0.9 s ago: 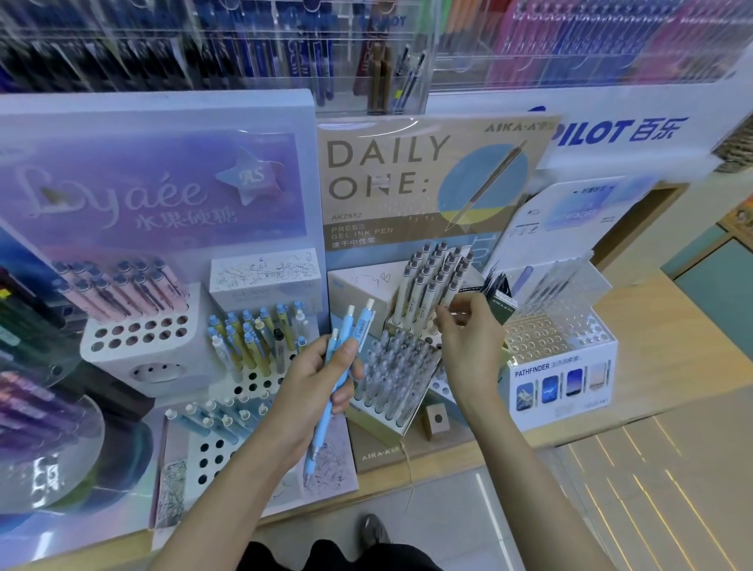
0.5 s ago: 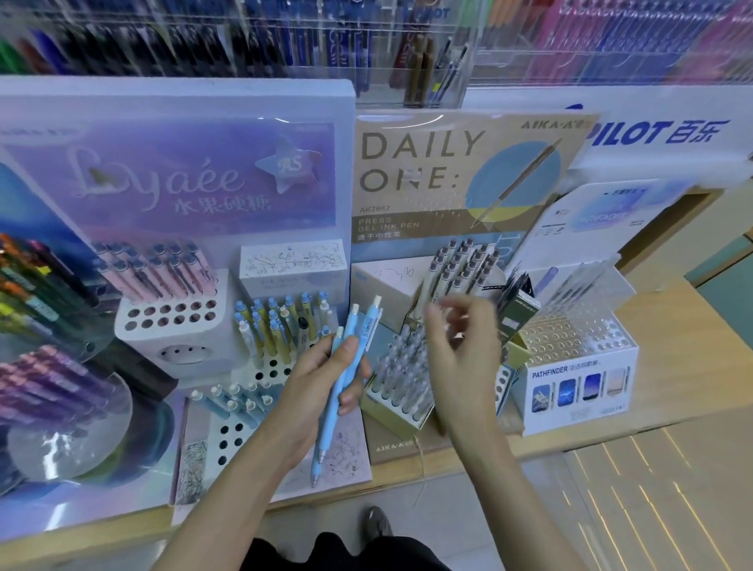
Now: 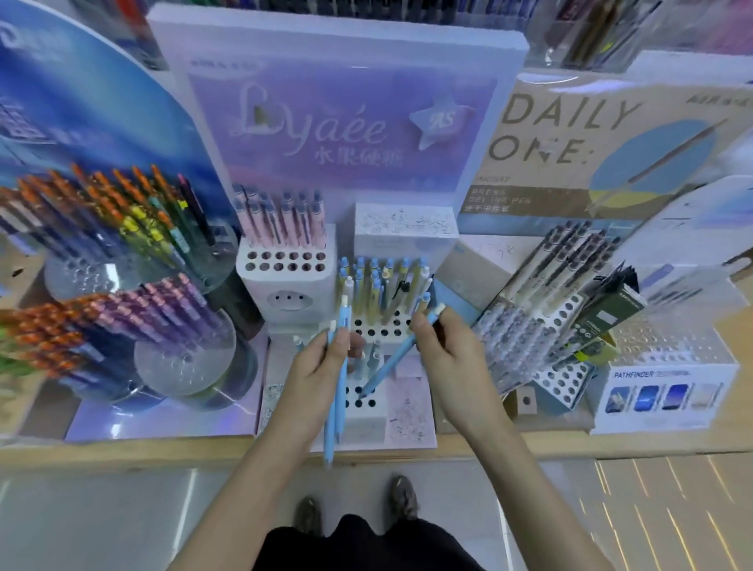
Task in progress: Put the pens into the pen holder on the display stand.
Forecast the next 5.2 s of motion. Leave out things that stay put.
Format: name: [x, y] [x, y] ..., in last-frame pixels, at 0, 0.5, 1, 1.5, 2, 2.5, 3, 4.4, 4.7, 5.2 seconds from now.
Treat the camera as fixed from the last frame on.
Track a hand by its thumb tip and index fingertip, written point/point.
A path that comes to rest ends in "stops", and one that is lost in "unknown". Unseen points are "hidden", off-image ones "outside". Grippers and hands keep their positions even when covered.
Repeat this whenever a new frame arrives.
light blue pen with white clicker: [401, 351] [336, 365] [328, 369] [322, 363] stops
light blue pen with white clicker: [341, 371] [255, 389] [253, 383] [291, 357] [307, 359] stops
light blue pen with white clicker: [331, 394] [222, 389] [209, 388] [257, 360] [274, 352] [282, 360] [277, 389] [381, 386] [387, 385] [363, 377]
left hand: [344, 327]/[369, 338] [244, 364]/[266, 358] [241, 368]/[250, 356] [287, 353]/[283, 355] [307, 351]/[294, 351] [305, 356]/[285, 359] [309, 402]/[298, 380] [309, 369]/[301, 353] [308, 368]/[303, 360] [309, 367]/[296, 370]
right hand: [414, 310]/[419, 341] [330, 354]/[329, 355] [312, 369]/[323, 360] [311, 368]/[325, 342] [337, 389]/[346, 363] [353, 408]/[360, 383] [321, 388]/[321, 381] [407, 369]/[393, 371] [412, 370]/[400, 373] [373, 357]/[369, 348]

